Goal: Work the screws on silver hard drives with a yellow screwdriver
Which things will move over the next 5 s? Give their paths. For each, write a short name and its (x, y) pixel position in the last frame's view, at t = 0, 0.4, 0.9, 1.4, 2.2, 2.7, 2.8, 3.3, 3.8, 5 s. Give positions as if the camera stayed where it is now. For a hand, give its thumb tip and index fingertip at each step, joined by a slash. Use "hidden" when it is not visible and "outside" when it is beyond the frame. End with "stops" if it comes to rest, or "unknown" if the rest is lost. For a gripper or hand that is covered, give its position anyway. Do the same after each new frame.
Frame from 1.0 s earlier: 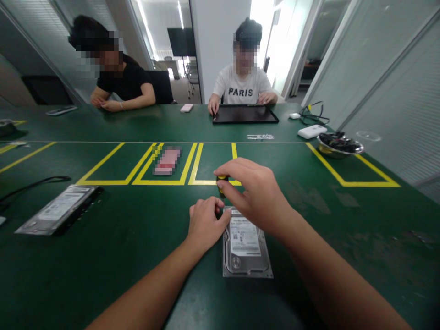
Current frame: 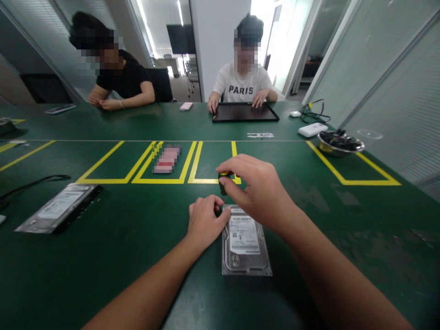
yellow and black screwdriver: (223, 187) (224, 187) (226, 186) (224, 186) (225, 187) (225, 188) (224, 187) (224, 187) (225, 186) (301, 212)
right hand: (224, 178)/(217, 177) (224, 178)/(220, 178) (227, 178)/(221, 175) (229, 177)/(218, 173) (225, 177)/(218, 173) (225, 178)/(218, 175) (224, 178)/(219, 175) (227, 176)/(220, 177) (229, 179)/(221, 174) (303, 222)/(297, 217)

